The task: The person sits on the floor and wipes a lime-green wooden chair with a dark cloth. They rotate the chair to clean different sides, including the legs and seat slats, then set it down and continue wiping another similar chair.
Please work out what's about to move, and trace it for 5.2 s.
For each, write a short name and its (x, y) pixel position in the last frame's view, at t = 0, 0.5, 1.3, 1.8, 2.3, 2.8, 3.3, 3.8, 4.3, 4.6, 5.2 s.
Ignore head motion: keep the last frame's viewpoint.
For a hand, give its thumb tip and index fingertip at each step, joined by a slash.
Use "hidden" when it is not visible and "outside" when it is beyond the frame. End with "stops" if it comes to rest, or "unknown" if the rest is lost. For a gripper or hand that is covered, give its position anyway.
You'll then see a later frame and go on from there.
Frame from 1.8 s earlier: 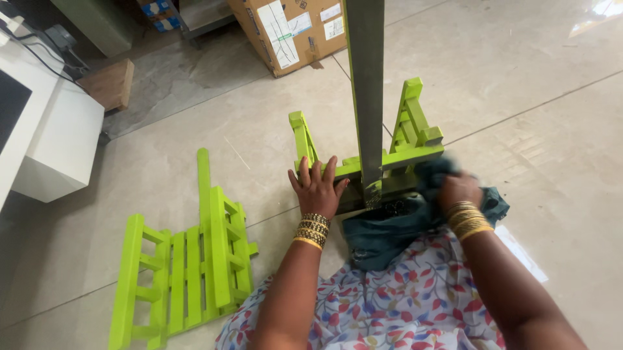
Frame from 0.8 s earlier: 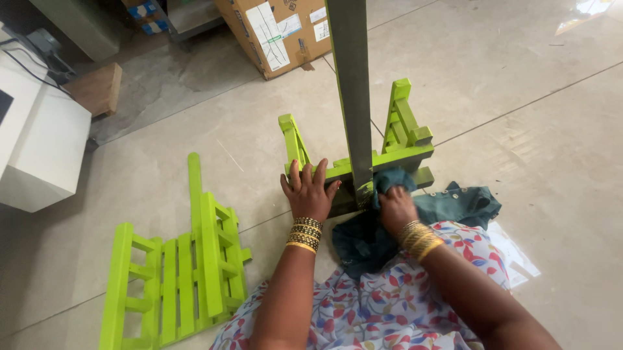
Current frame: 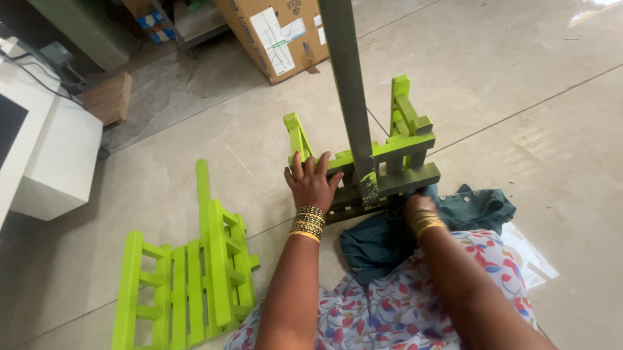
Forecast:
lime-green slatted wooden chair with long post: (362, 160) (364, 163) (364, 162) (361, 162) (362, 161) (362, 163) (368, 162) (378, 160) (384, 159) stops
dark teal cloth: (409, 226) (406, 227) (391, 229) (392, 220) (395, 218) (396, 222) (398, 219) (399, 220) (403, 219) (395, 226) (394, 219)
left hand: (342, 175)/(327, 154) (343, 176)/(328, 155) (343, 174)/(329, 153) (340, 175)/(326, 153) (352, 206)/(357, 199) (342, 202)/(346, 195) (316, 177)/(300, 160) (323, 162)/(314, 146) (330, 163)/(322, 146) stops
right hand: (405, 204)/(410, 202) (365, 231)/(365, 230) (397, 231)/(388, 219) (390, 192)/(392, 186) (406, 196)/(404, 185) (408, 199)/(406, 184) (411, 202)/(412, 189) (353, 207)/(358, 202) (358, 194)/(366, 191) (316, 241)/(317, 235) (358, 191)/(365, 194)

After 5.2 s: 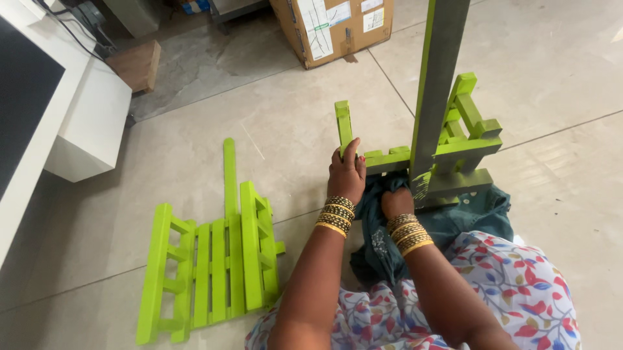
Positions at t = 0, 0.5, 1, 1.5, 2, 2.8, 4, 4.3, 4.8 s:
lime-green slatted wooden chair with long post: (422, 160) (419, 159) (421, 159) (418, 160) (407, 159) (415, 158) stops
dark teal cloth: (419, 222) (417, 220) (416, 219) (414, 234) (420, 217) (413, 211) (413, 215) (414, 218) (423, 225)
left hand: (363, 159)/(356, 139) (362, 156)/(356, 137) (363, 157)/(357, 138) (358, 156)/(353, 136) (348, 160)/(343, 140) (345, 151)/(346, 139) (349, 142)/(355, 136) (343, 132)/(356, 140) (348, 131)/(354, 139)
right hand: (385, 188)/(391, 193) (376, 187)/(384, 186) (384, 192)/(400, 188) (364, 253)/(363, 241) (429, 157)/(418, 145) (357, 159)/(358, 153) (346, 187)/(344, 162) (357, 193)/(350, 173) (346, 211)/(335, 204)

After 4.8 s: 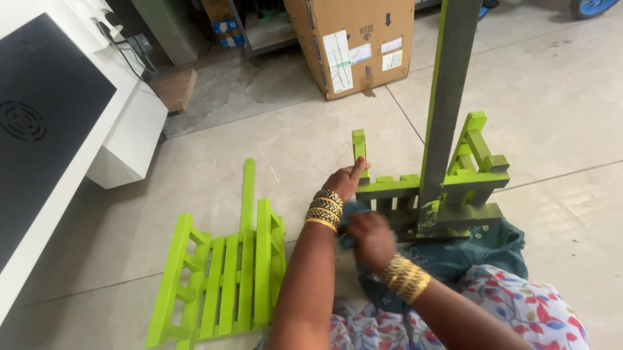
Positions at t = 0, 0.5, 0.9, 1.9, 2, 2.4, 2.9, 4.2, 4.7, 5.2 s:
lime-green slatted wooden chair with long post: (430, 187) (431, 189) (430, 192) (428, 188) (427, 187) (428, 187) (423, 185) (424, 187) (420, 186) (417, 186)
dark teal cloth: (433, 255) (436, 258) (434, 258) (424, 231) (433, 219) (428, 257) hidden (432, 253) (431, 257) (432, 259)
left hand: (362, 158)/(368, 166) (368, 163)/(365, 168) (369, 174)/(368, 168) (371, 173)/(367, 167) (373, 175)/(366, 168) (371, 175)/(365, 166) (372, 175)/(365, 166) (368, 175)/(361, 166) (365, 175)/(358, 166) (362, 175)/(355, 165)
right hand: (356, 235)/(346, 227) (360, 239)/(351, 228) (372, 239)/(354, 220) (430, 187)/(427, 177) (452, 159)/(449, 150) (434, 226)/(433, 217) unknown

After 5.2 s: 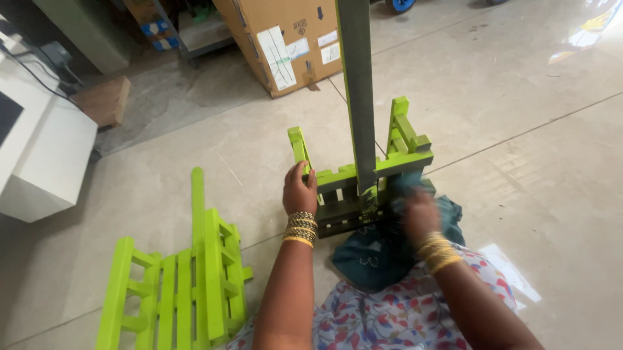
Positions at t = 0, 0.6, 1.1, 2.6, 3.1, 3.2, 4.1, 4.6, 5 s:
lime-green slatted wooden chair with long post: (366, 175) (365, 176) (365, 176) (358, 177) (357, 175) (358, 177) (318, 199) stops
dark teal cloth: (389, 241) (388, 242) (396, 239) (391, 240) (403, 239) (401, 239) (397, 240) (371, 247) (370, 253)
left hand: (313, 170)/(305, 162) (311, 172)/(303, 163) (311, 172)/(302, 163) (309, 173)/(296, 163) (354, 105)/(326, 98) (350, 111)/(328, 101) (266, 129)/(237, 110) (275, 131)/(250, 105) (277, 131)/(250, 102)
right hand: (410, 208)/(411, 203) (409, 205)/(406, 197) (433, 196)/(432, 190) (419, 202)/(417, 192) (466, 213)/(463, 201) (467, 212)/(463, 201) (447, 198)/(443, 192) (360, 204)/(346, 183) (361, 203)/(353, 189)

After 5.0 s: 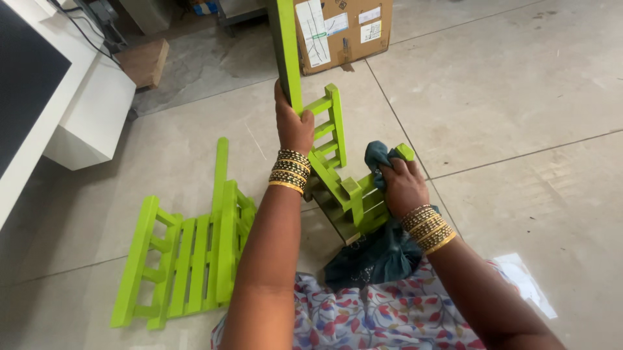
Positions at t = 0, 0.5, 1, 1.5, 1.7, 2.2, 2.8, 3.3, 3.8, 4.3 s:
dark teal cloth: (382, 245) (375, 239) (375, 227) (383, 250) (379, 236) (380, 240) (393, 243) (387, 251) (390, 246) (383, 250)
left hand: (303, 110)/(279, 78) (315, 112)/(288, 77) (321, 111)/(293, 79) (316, 113)/(290, 81) (315, 111)/(290, 80) (313, 112)/(285, 83) (316, 111)/(286, 84) (313, 112)/(287, 85) (311, 112)/(284, 84) (309, 112)/(282, 86)
right hand: (379, 193)/(373, 178) (351, 189)/(343, 174) (374, 168)/(370, 151) (404, 214)/(408, 202) (389, 196)/(374, 170) (387, 198)/(379, 178) (416, 217)/(408, 194) (387, 213)/(388, 197) (388, 239)/(376, 218) (382, 228)/(380, 215)

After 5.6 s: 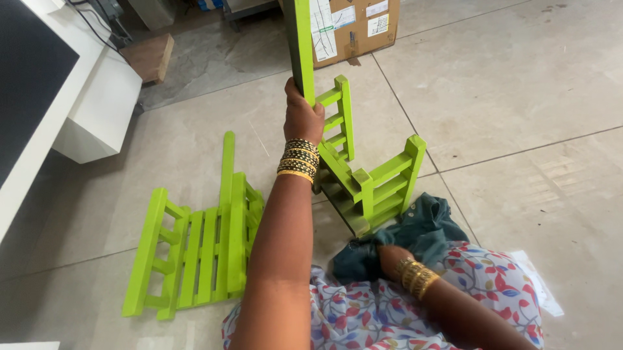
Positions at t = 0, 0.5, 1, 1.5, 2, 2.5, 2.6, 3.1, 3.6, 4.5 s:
lime-green slatted wooden chair with long post: (349, 171) (346, 171) (345, 171) (343, 174) (332, 165) (316, 158) (314, 158) (326, 161) (340, 166) (352, 160)
dark teal cloth: (404, 241) (404, 237) (394, 239) (387, 245) (415, 226) (399, 232) (401, 231) (458, 235) (380, 217) (377, 215)
left hand: (318, 103)/(291, 76) (315, 104)/(287, 79) (316, 104)/(286, 79) (321, 113)/(282, 91) (415, 142)/(401, 141) (348, 187)/(341, 189) (340, 187)/(332, 184) (324, 203)/(313, 208) (316, 202)/(312, 201) (326, 204)/(320, 207)
right hand: (379, 251)/(374, 239) (362, 242)/(355, 223) (386, 223)/(384, 214) (424, 225)/(428, 222) (447, 203)/(448, 204) (452, 203)/(453, 200) (454, 204)/(456, 201) (572, 216)/(577, 209) (379, 182)/(369, 163) (328, 190)/(327, 168)

